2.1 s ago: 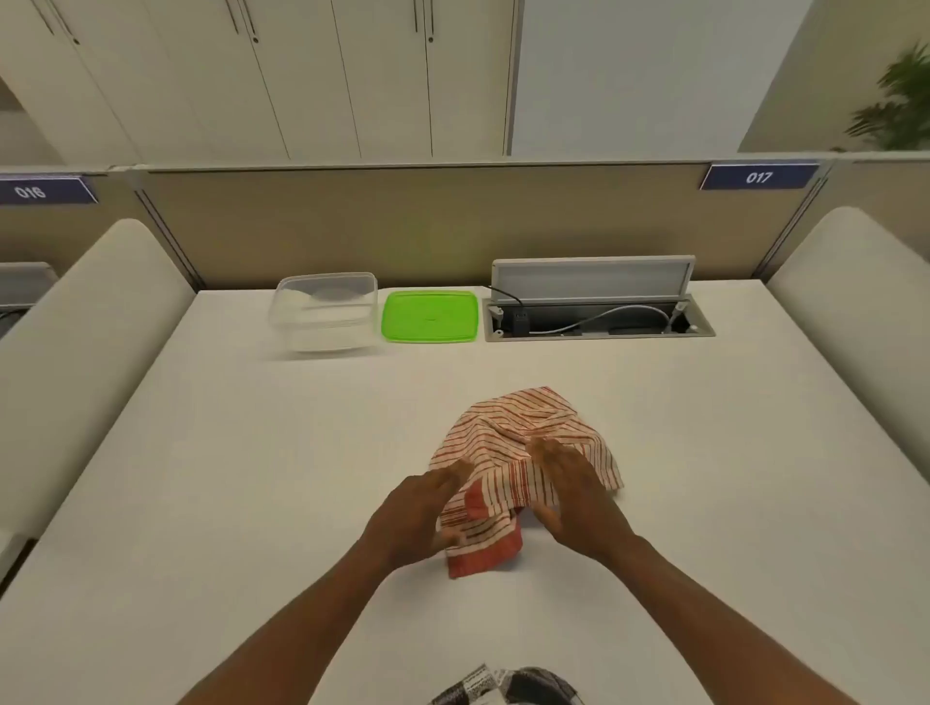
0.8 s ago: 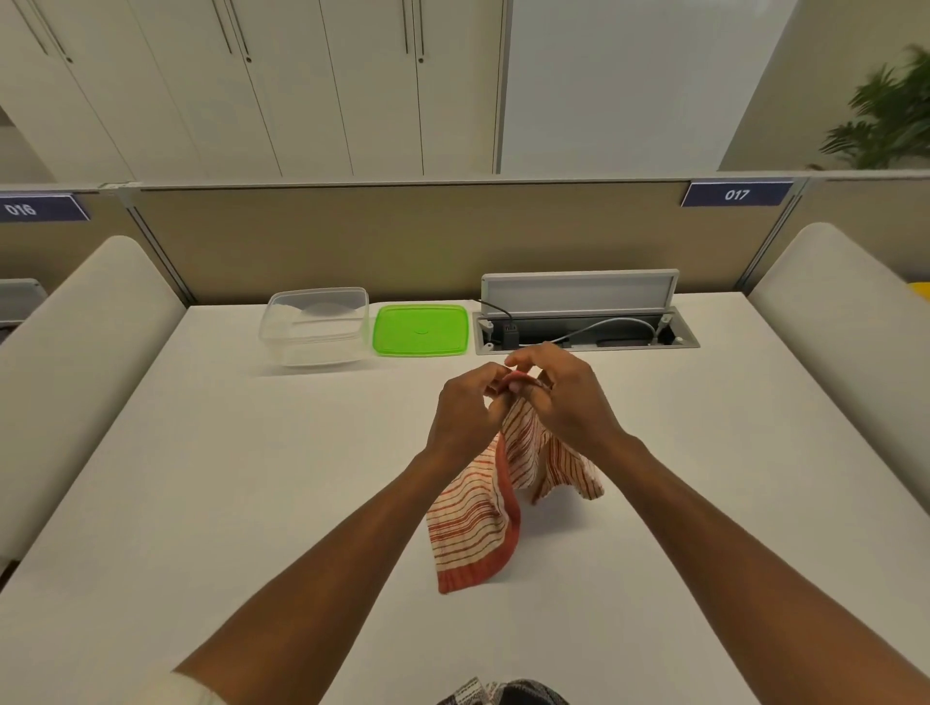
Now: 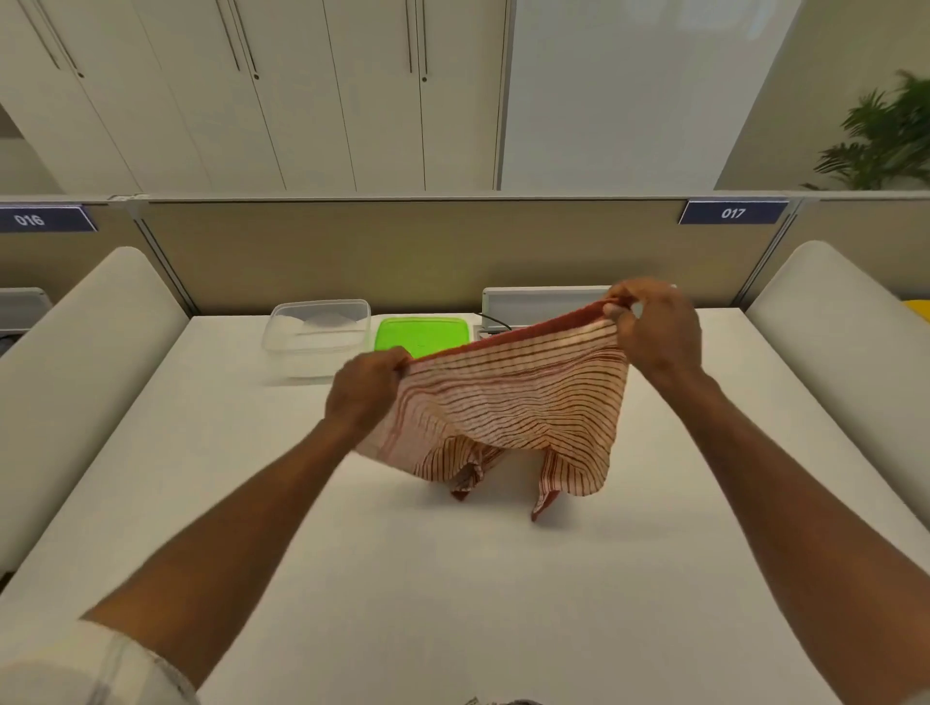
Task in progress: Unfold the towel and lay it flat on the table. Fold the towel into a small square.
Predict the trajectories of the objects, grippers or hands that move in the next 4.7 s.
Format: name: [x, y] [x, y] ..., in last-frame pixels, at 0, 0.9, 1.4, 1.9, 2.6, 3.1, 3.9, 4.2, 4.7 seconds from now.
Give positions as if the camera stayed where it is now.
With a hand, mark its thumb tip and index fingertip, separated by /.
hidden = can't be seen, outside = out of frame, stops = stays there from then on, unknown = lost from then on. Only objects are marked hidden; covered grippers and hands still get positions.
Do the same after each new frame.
red and white striped towel: [509, 407] [501, 370] [493, 487] [493, 459] [492, 464] [485, 460] [459, 451] stops
left hand: [401, 364]/[407, 361] [313, 347]/[313, 342] [333, 463]/[337, 454] [377, 395]/[378, 393] [397, 390]/[384, 379] [387, 411]/[376, 411] [358, 404]/[339, 402] [361, 402]/[339, 394] [372, 396]/[346, 386]
right hand: [613, 298]/[609, 298] [696, 375]/[690, 365] [658, 497]/[653, 494] [618, 409]/[622, 411] [605, 419]/[619, 418] [470, 444]/[476, 423] [323, 491]/[377, 453] [343, 470]/[381, 434] [384, 454]/[399, 412]

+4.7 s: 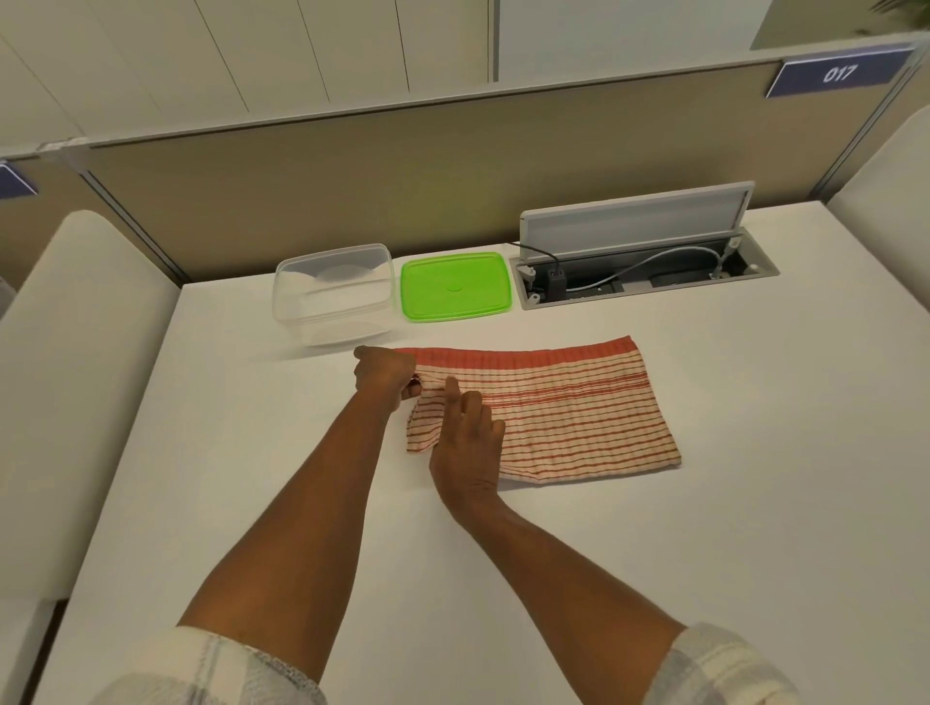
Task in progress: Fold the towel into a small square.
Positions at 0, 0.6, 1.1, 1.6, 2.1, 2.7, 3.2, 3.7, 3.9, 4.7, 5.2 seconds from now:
red and white striped towel: [535, 414] [550, 406] [616, 408] [598, 408] [601, 407] [595, 411] [596, 405] [600, 403] [603, 394] [601, 365] [597, 367]
left hand: [418, 364]/[385, 355] [487, 321]/[466, 296] [627, 325]/[604, 300] [632, 358]/[622, 347] [655, 446]/[632, 397] [573, 480]/[564, 442] [561, 448]/[556, 440] [560, 472]/[551, 443] [562, 454]/[546, 431] [538, 363]/[533, 383] [525, 355]/[511, 349]
right hand: [447, 432]/[458, 383] [489, 434]/[492, 422] [647, 423]/[639, 421] [675, 468]/[662, 477] [657, 454]/[655, 422] [673, 482]/[662, 449] [678, 473]/[665, 450] [671, 430]/[667, 423] [667, 406]/[666, 398] [655, 324]/[661, 322] [651, 316]/[661, 303]

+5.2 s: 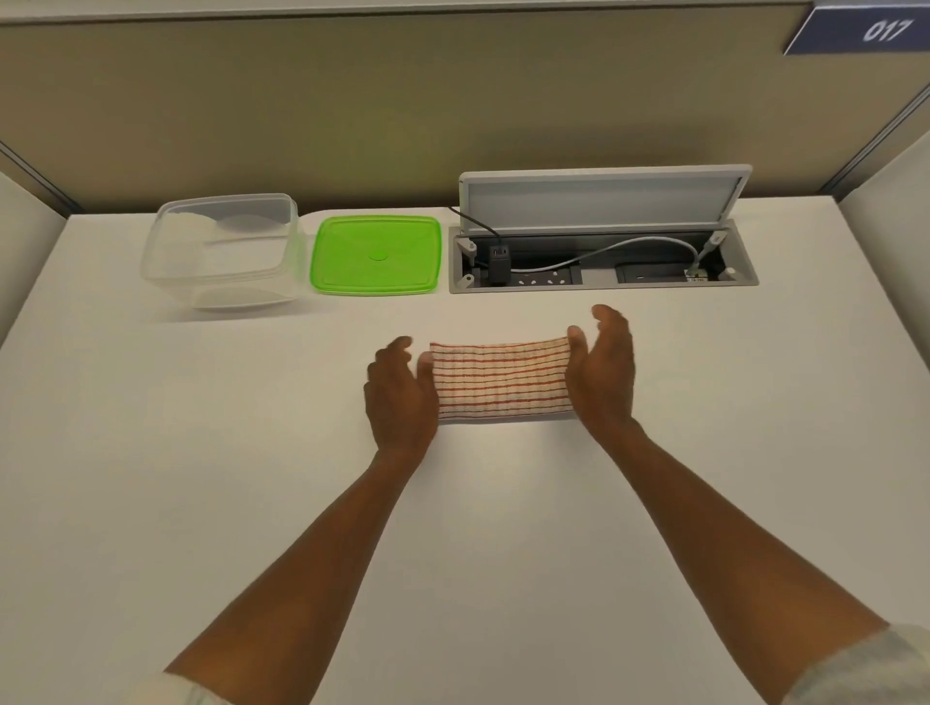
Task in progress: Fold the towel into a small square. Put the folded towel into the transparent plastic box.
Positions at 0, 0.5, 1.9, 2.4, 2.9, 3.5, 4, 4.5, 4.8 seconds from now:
red and white striped towel: [503, 381] [504, 379] [512, 400] [505, 444] [386, 436] [96, 331] [43, 200] [96, 220] [107, 227]
left hand: [419, 357]/[408, 346] [496, 394]/[481, 350] [449, 395]/[418, 392] [436, 425]/[424, 415] [344, 404]/[346, 396] [163, 322]/[166, 313] [126, 224]/[129, 222] [149, 225]/[143, 227] [158, 228]/[145, 228]
right hand: [576, 328]/[594, 312] [504, 388]/[522, 342] [567, 402]/[593, 390] [551, 413]/[563, 422] [475, 403]/[483, 408] [294, 315]/[307, 322] [253, 227]/[261, 234] [258, 232]/[275, 233] [262, 240]/[282, 236]

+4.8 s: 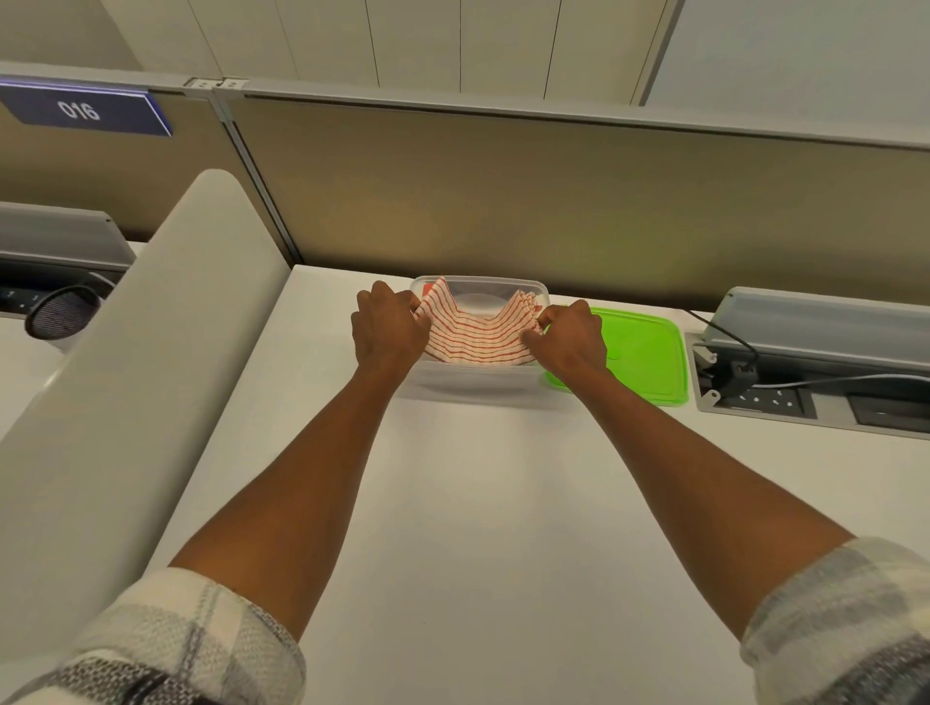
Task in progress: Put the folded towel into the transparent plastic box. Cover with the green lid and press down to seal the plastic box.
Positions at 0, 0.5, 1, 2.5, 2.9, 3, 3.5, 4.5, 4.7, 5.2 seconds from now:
green plastic lid: [623, 356] [623, 356] [623, 356] [668, 369] [699, 372] [685, 356] [600, 359] [477, 331] stops
left hand: [428, 307]/[406, 301] [430, 327]/[414, 303] [443, 319]/[420, 294] [596, 400]/[617, 381] [646, 360]/[634, 329] [639, 358]/[613, 318] [543, 357]/[525, 331] [438, 319]/[413, 298] [433, 324]/[410, 302] [430, 324]/[410, 296]
right hand: [529, 332]/[540, 327] [544, 347]/[537, 337] [561, 327]/[566, 315] [755, 414]/[751, 401] [808, 379]/[805, 375] [804, 373]/[803, 369] [700, 354]/[714, 343] [533, 333]/[552, 319] [530, 332]/[549, 316] [535, 327]/[555, 297]

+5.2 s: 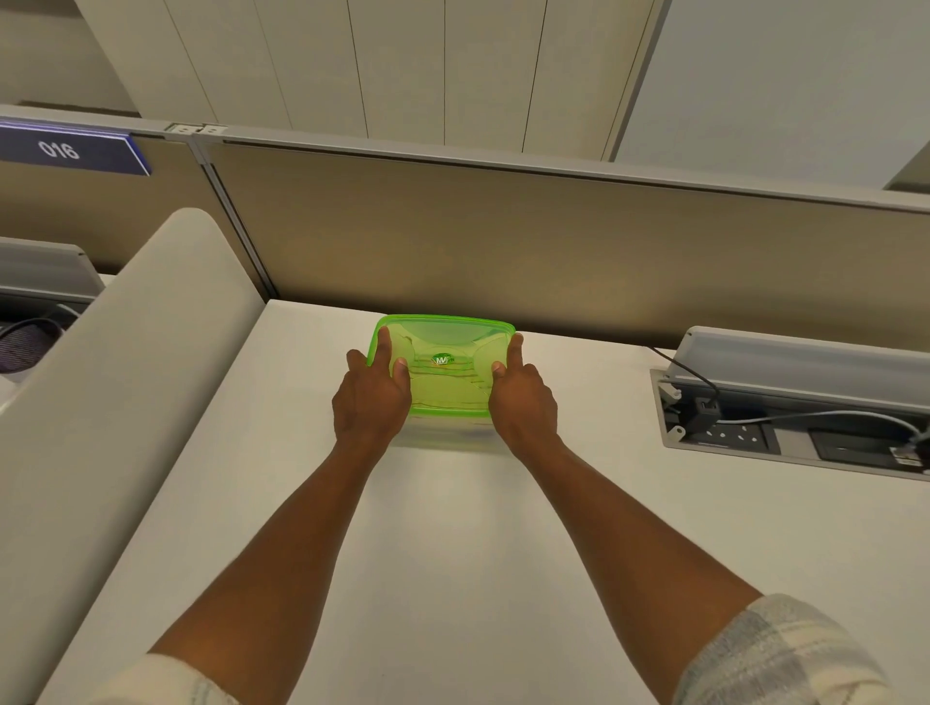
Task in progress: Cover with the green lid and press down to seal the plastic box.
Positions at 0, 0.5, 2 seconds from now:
left hand: [397, 360]/[378, 332] [396, 362]/[373, 323] [438, 364]/[426, 327]
right hand: [501, 363]/[521, 335] [502, 364]/[521, 334] [458, 365]/[482, 331]

